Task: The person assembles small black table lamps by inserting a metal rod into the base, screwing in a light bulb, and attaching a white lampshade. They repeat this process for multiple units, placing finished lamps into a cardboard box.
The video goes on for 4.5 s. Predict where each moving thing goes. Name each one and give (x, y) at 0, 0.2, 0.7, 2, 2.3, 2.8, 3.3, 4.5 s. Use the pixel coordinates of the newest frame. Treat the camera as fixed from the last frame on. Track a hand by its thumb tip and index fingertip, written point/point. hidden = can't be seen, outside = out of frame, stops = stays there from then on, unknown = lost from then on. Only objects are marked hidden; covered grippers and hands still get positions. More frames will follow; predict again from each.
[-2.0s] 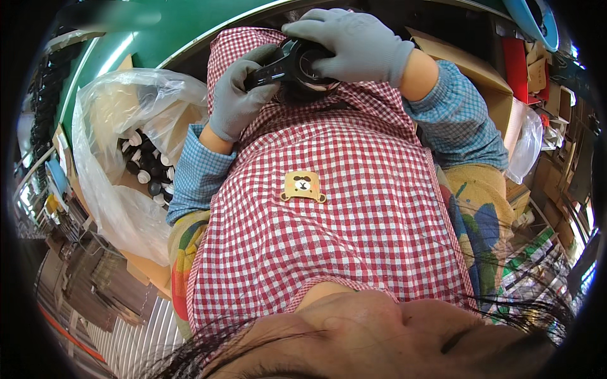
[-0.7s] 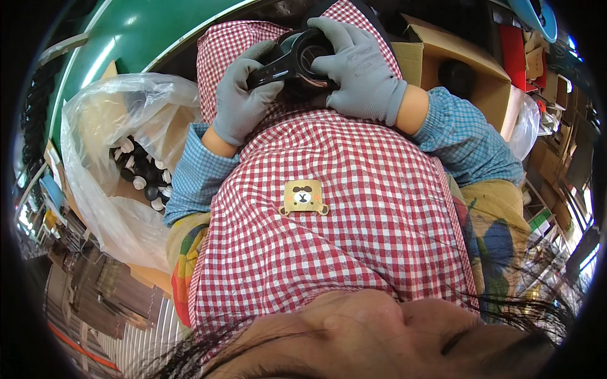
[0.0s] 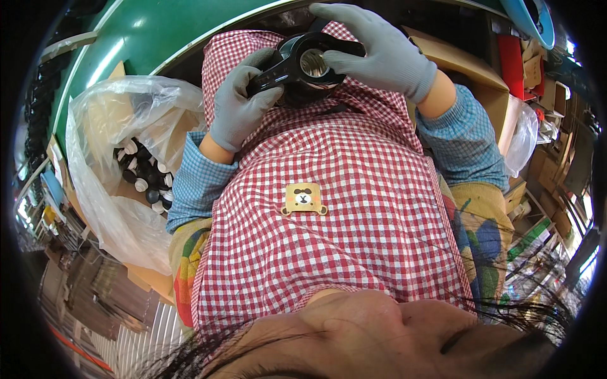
black thermos jug with handle: (303, 69) (298, 69) (307, 69) (266, 24) (281, 54) (294, 71) (299, 66) (303, 72)
left hand: (277, 90)/(268, 79) (284, 92)/(273, 79) (279, 91)/(273, 77) (158, 52)/(187, 4) (207, 50)/(266, 35) (242, 57)/(273, 54) (244, 60)/(276, 52) (260, 67)/(280, 61)
right hand: (327, 66)/(316, 9) (313, 55)/(296, 23) (332, 83)/(300, 13) (344, 2)/outside (300, 82)/outside (324, 105)/outside (333, 80)/(329, 3) (342, 48)/(320, 22)

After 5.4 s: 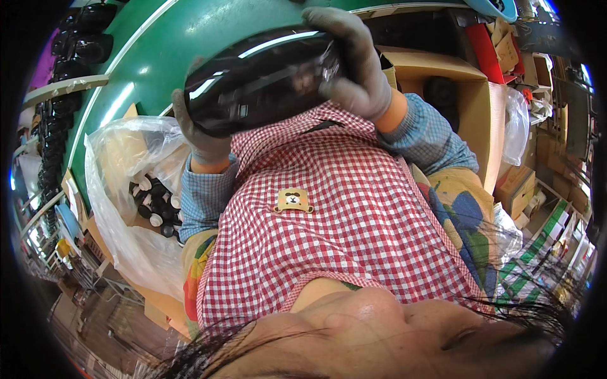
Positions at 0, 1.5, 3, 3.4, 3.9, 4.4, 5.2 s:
black thermos jug with handle: (267, 81) (253, 83) (285, 99) (331, 69) (321, 47) (313, 51) (281, 91)
metal T-handle socket wrench: outside outside outside outside outside outside (315, 1)
left hand: (171, 96)/(203, 58) (189, 109)/(184, 63) (261, 114)/(258, 92) (259, 106)/(242, 66) (294, 76)/(276, 39) (281, 76)/(272, 41) (255, 69)/(266, 63)
right hand: (322, 85)/(319, 20) (323, 112)/(319, 24) (303, 119)/(281, 59) (386, 52)/(358, 38) (379, 52)/(333, 55) (380, 49)/(332, 49) (313, 14)/outside

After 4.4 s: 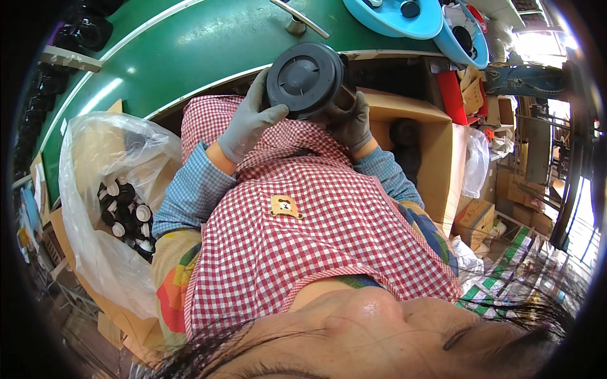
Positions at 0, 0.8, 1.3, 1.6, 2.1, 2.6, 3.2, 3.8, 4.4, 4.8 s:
black thermos jug with handle: (308, 83) (269, 115) (272, 115) (272, 115) (272, 115) (272, 115) (272, 115) (272, 115) (250, 85) (245, 101)
metal T-handle socket wrench: (298, 21) (310, 33) (279, 60) (279, 86) (267, 87) (278, 102) (276, 123) (285, 69) (292, 31) (292, 31)
left hand: (286, 104)/(275, 67) (249, 90)/(260, 87) (223, 29)/(221, 21) (244, 94)/(247, 79) (239, 99)/(238, 87) (255, 115)/(251, 114) (264, 89)/(259, 96) (234, 141)/(255, 131) (212, 106)/(200, 105) (210, 109)/(217, 94)
right hand: (365, 90)/(322, 83) (310, 47)/(314, 32) (307, 59)/(293, 46) (305, 86)/(285, 72) (289, 87)/(269, 74) (292, 100)/(268, 83) (303, 132)/(261, 96) (307, 27)/(285, 2) (359, 11)/(360, 2) (380, 21)/(376, 4)

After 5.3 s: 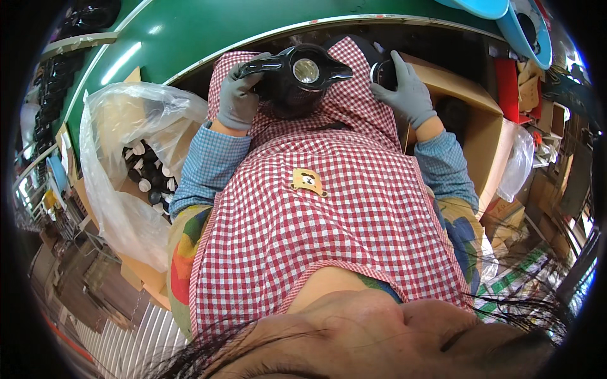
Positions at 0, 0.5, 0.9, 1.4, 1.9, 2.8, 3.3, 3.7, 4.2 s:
black thermos jug with handle: (296, 81) (312, 83) (314, 79) (300, 77) (307, 82) (321, 81) (224, 67) hidden hidden
black and white screw stopper: (383, 74) (354, 77) (357, 73) (345, 71) (353, 77) (369, 74) (227, 22) hidden hidden
left hand: (258, 74)/(268, 62) (293, 65)/(296, 48) (300, 56)/(304, 44) (309, 38)/(314, 36) (304, 46)/(302, 45) (327, 86)/(317, 75) (192, 83)/(192, 64) unknown
right hand: (372, 88)/(394, 50) (359, 99)/(345, 46) (368, 79)/(337, 71) (357, 82)/(331, 85) (348, 83)/(355, 48) (351, 77)/(355, 57) (364, 39)/(356, 20) (353, 65)/(342, 37) (387, 92)/(381, 59)

